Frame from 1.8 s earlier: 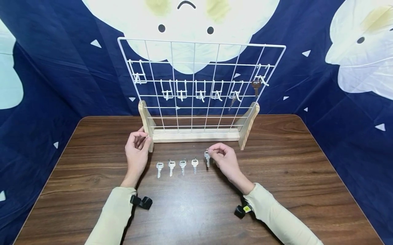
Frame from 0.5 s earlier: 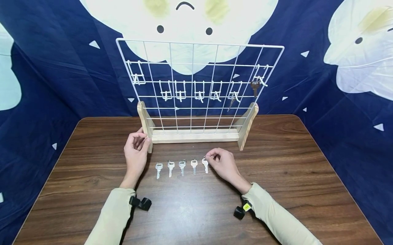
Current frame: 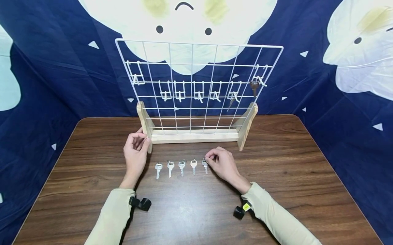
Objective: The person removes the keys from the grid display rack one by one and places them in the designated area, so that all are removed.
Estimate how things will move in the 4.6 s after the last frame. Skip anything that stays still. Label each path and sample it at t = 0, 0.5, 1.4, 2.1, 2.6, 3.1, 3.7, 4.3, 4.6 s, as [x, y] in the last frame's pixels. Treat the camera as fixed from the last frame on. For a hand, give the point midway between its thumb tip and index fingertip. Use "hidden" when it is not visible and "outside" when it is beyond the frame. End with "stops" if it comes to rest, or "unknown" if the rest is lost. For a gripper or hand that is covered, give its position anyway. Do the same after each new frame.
right hand: [201, 159] [201, 158] [203, 151] [206, 146] [212, 140] [218, 127] [226, 107] [225, 100] [227, 99]

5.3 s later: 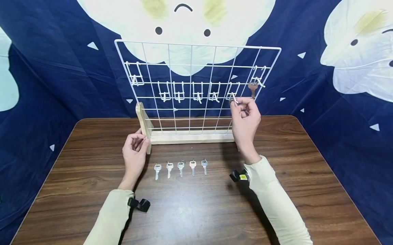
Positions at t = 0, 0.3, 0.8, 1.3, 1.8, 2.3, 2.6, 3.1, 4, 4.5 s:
silver key: [233, 104] [232, 106] [234, 109] [232, 117] [230, 128] [227, 136] [224, 141] [220, 150] [216, 160] [214, 163]
right hand: [229, 101] [230, 103] [232, 105] [230, 113] [228, 122] [226, 131] [222, 136] [219, 145] [213, 155] [211, 160]

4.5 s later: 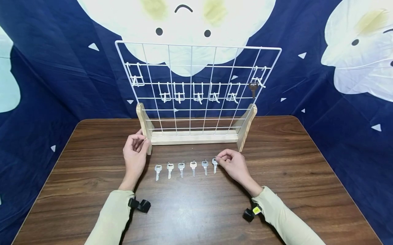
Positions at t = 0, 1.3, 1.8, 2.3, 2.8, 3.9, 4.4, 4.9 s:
right hand: [211, 160] [214, 161] [214, 161] [214, 159] [214, 155] [225, 137] [234, 120] [247, 102]

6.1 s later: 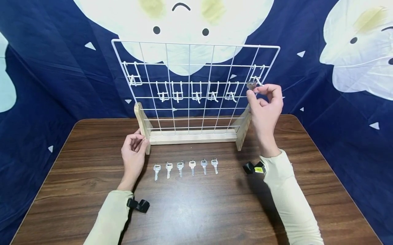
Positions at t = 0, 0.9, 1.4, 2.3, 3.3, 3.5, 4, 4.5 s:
silver key: [252, 87] [250, 89] [251, 93] [255, 97] [248, 119] [245, 125] [241, 138] [236, 146]
right hand: [250, 90] [251, 85] [250, 88] [255, 91] [247, 114] [244, 119] [240, 132] [234, 141]

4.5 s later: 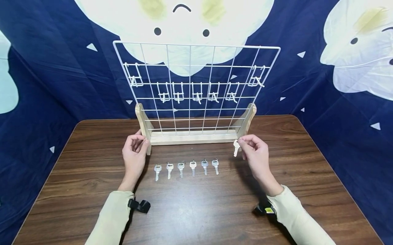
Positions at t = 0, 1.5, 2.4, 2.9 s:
silver key: [236, 146] [227, 163] stops
right hand: [234, 142] [223, 159] stops

